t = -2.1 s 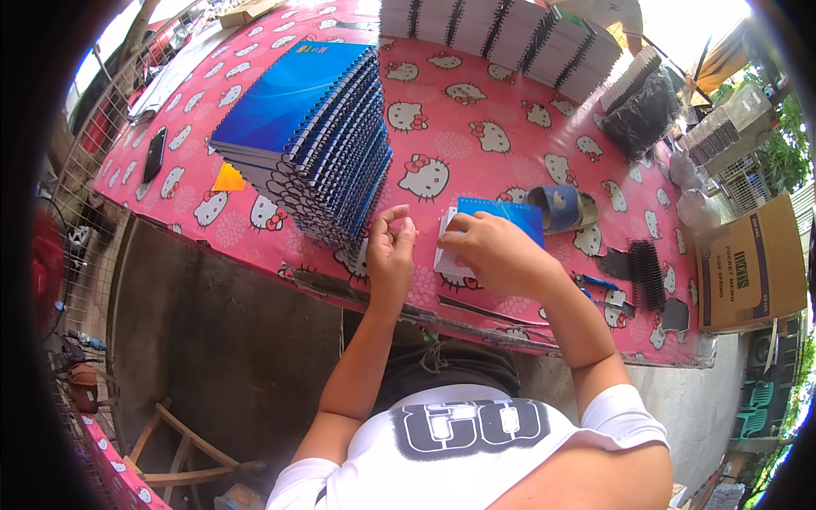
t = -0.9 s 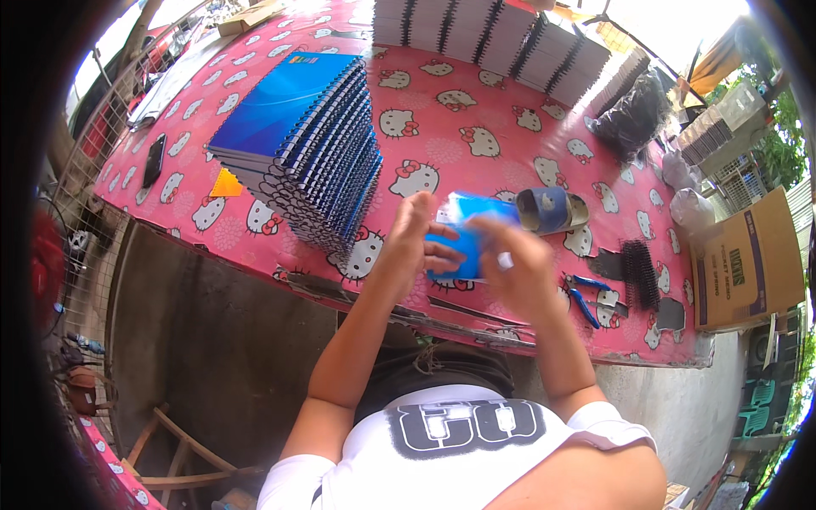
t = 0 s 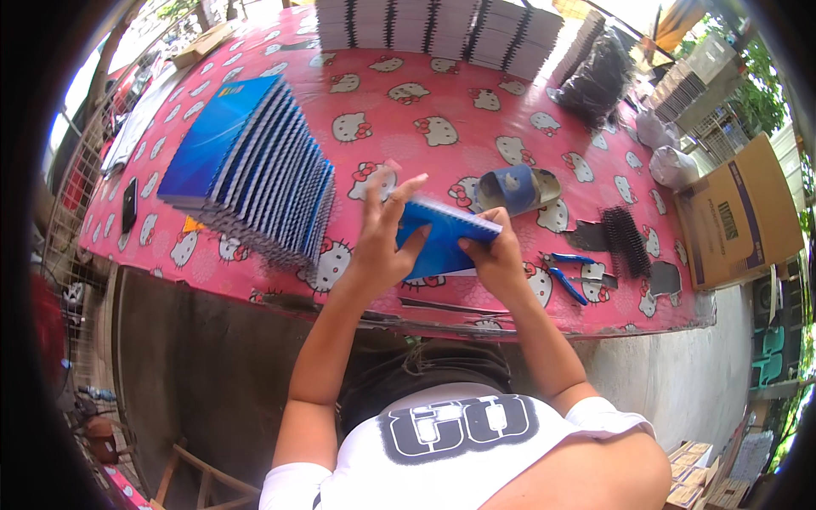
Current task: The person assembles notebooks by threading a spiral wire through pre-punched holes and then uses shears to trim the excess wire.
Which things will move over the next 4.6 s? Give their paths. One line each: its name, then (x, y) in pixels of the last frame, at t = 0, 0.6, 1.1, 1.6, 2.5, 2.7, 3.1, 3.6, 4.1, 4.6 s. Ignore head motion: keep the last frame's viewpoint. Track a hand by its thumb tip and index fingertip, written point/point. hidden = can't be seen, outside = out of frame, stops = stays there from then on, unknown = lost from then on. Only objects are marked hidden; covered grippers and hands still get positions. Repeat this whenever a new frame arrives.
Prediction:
blue-covered notebook: (444, 235) (448, 234) (447, 232) (449, 235) (447, 236) (447, 240) (460, 231) (461, 231) (451, 235) (447, 213)
blue slide sandal: (518, 190) (518, 190) (518, 190) (518, 190) (518, 190) (518, 190) (571, 169) (565, 203) (473, 174) (527, 203)
black spiral wire: hidden hidden (580, 191) (531, 232) (513, 227) (518, 242) (531, 234) (528, 239) (476, 221) (454, 202)
left hand: (430, 224)/(424, 181) (476, 232)/(468, 204) (466, 229)/(465, 207) (479, 233)/(470, 220) (469, 239)/(460, 220) (470, 245)/(456, 226) (483, 234)/(468, 215) (482, 233)/(465, 212) (427, 219)/(413, 193) (437, 217)/(431, 204)
right hand: (458, 239)/(475, 223) (607, 223)/(616, 222) (582, 207)/(584, 194) (502, 236)/(500, 224) (485, 229)/(493, 224) (505, 229)/(503, 224) (553, 182)/(564, 158) (535, 205)/(531, 171) (494, 194)/(492, 167) (555, 227)/(562, 195)

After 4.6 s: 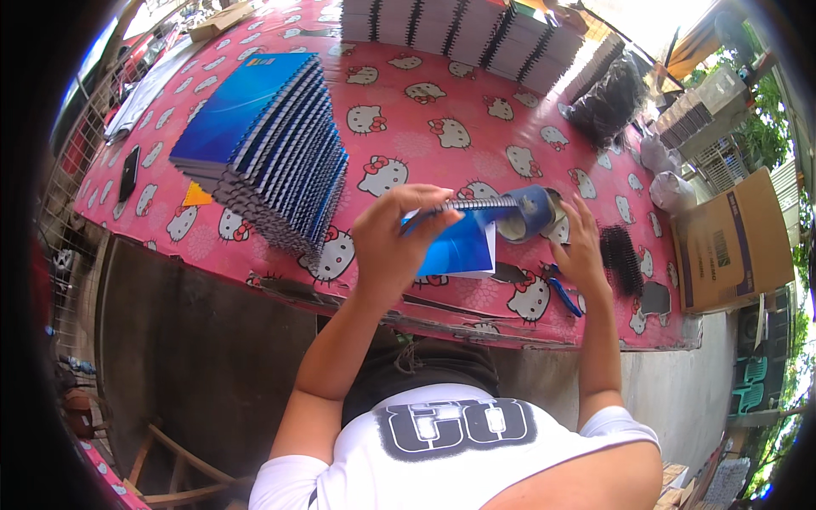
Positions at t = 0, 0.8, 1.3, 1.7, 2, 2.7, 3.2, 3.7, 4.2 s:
blue-covered notebook: (459, 214) (448, 228) (200, 82) (239, 104) (231, 109) stops
blue-covered notebook: (454, 252) (454, 252) (454, 252) (444, 244) (451, 239) (443, 232) (445, 232) (463, 233) (462, 238)
blue-handled wire cutters: (558, 286) (487, 281) (550, 269) (555, 276) stops
black spiral wire: (469, 204) (479, 230) (344, 154) (202, 91) (197, 95) stops
left hand: (452, 217)/(448, 203) (456, 262)/(461, 249) (111, 185)/(94, 151) (173, 131)/(178, 108) (157, 142)/(165, 126) (336, 247)/(319, 215) (353, 244)/(340, 214) (420, 227)/(427, 187) (470, 246)/(465, 217)
right hand: (556, 239)/(566, 208) (486, 296)/(498, 267) (540, 278)/(552, 255) (413, 274)/(394, 249) (416, 256)/(404, 234) (418, 267)/(403, 254) (424, 255)/(398, 238) (497, 238)/(526, 207) (457, 252)/(477, 236)

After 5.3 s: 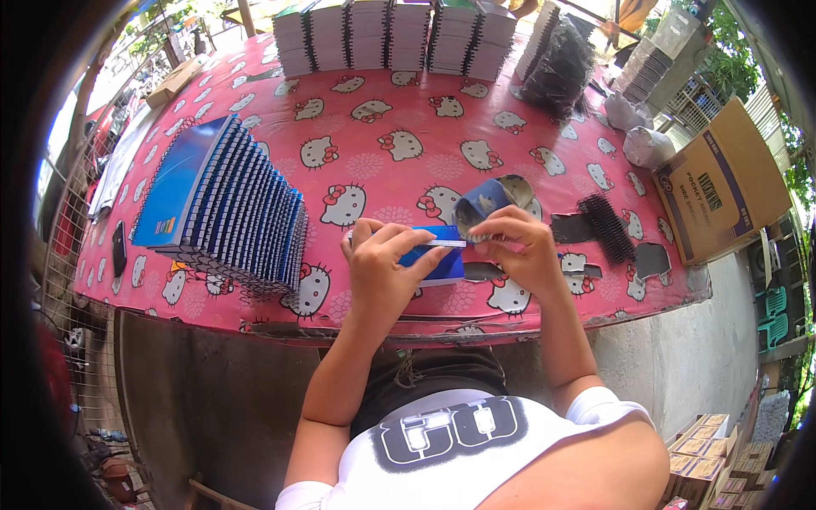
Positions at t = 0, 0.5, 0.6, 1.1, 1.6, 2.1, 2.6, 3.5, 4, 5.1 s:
blue-covered notebook: (413, 251) (413, 252) (414, 251) (416, 252) (412, 263) (420, 253) (428, 249) (424, 244) (425, 242) (416, 220)
blue slide sandal: (493, 201) (493, 201) (493, 201) (493, 201) (493, 201) (530, 211) (467, 200) (471, 188) (449, 190) (484, 209)
black spiral wire: (495, 238) (481, 241) (479, 243) (475, 240) (484, 253) (486, 254) (471, 241) (433, 228) (437, 227) (411, 207)
left hand: (442, 252)/(428, 241) (437, 253)/(427, 238) (436, 253)/(428, 238) (436, 253)/(430, 239) (436, 266)/(428, 252) (441, 258)/(428, 241) (433, 246)/(409, 230) (405, 233)/(378, 206) (401, 233)/(376, 207) (393, 234)/(380, 226)
right hand: (480, 246)/(475, 229) (461, 247)/(463, 228) (455, 249)/(459, 228) (453, 247)/(460, 236) (492, 233)/(486, 215) (500, 215)/(498, 195) (488, 221)/(485, 197) (455, 213)/(452, 188) (451, 215)/(443, 190) (521, 268)/(539, 228)

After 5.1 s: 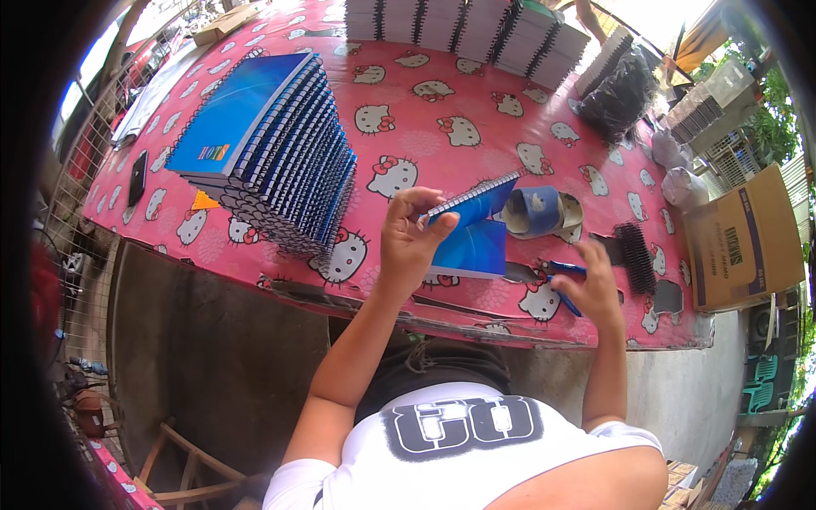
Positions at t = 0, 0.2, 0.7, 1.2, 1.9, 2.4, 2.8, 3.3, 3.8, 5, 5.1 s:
blue-covered notebook: (472, 208) (479, 203) (468, 219) (467, 211) (257, 66) (239, 102) stops
blue-covered notebook: (465, 251) (465, 251) (465, 251) (465, 251) (465, 251) (465, 251) (466, 234) (465, 233) (460, 233) stops
blue-handled wire cutters: (556, 277) (560, 282) (515, 281) (495, 292) (544, 287) (568, 284) stops
black spiral wire: (472, 194) (485, 195) (483, 212) (487, 212) (336, 86) (272, 105) stops
left hand: (448, 217)/(436, 205) (469, 221)/(449, 210) (463, 246)/(460, 238) (462, 251)/(458, 246) (119, 201)/(119, 155) (145, 155)/(154, 164) (401, 297)/(371, 229) (389, 235)/(375, 199) (426, 210)/(415, 187) (477, 226)/(476, 218) (480, 229)/(478, 219)
right hand: (553, 278)/(577, 243) (549, 298)/(567, 270) (496, 303)/(514, 256) (504, 290)/(481, 292) (313, 18)/(323, 3) (319, 66)/(352, 12) (433, 267)/(413, 256) (434, 265)/(418, 256) (451, 262)/(436, 239) (628, 233)/(634, 235) (633, 233)/(636, 229)

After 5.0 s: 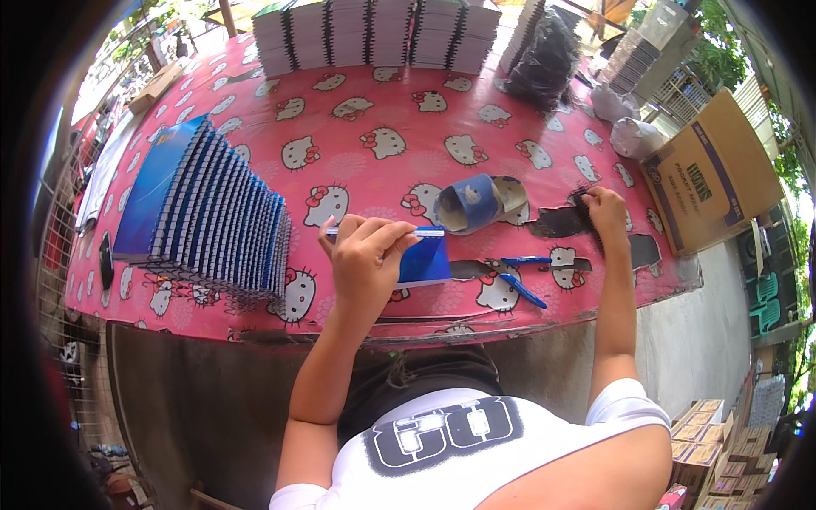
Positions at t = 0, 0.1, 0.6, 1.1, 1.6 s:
black spiral wire: (587, 198) (584, 195) (473, 224) (460, 231) (454, 232)
left hand: (410, 235)/(407, 228) (413, 237)/(409, 228) (425, 243)/(410, 233) (418, 243)/(408, 231) (418, 245)/(410, 231)
right hand: (583, 196)/(590, 196) (588, 194)/(590, 190) (461, 234)/(455, 215) (436, 245)/(445, 222) (432, 237)/(441, 225)

